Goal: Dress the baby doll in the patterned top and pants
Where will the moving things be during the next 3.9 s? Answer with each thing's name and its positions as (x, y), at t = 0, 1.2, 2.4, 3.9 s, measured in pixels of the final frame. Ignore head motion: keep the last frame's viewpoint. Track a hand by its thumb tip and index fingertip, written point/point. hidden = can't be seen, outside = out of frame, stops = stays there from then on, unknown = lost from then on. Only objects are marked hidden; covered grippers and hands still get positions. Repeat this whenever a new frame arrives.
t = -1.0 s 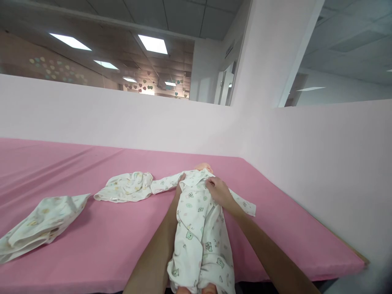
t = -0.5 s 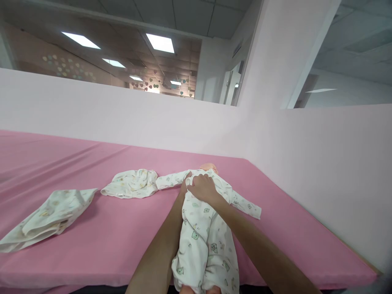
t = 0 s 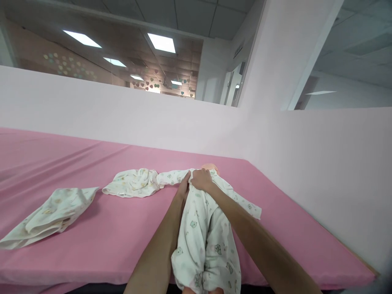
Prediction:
white green-patterned baby top: (211, 178) (212, 177) (228, 182) (234, 189)
left hand: (192, 171)/(202, 173) (197, 174)/(200, 177) (187, 178)/(186, 181) (195, 194)/(193, 198)
right hand: (195, 180)/(194, 180) (219, 180)/(220, 184) (240, 185)/(237, 187) (226, 199)/(223, 202)

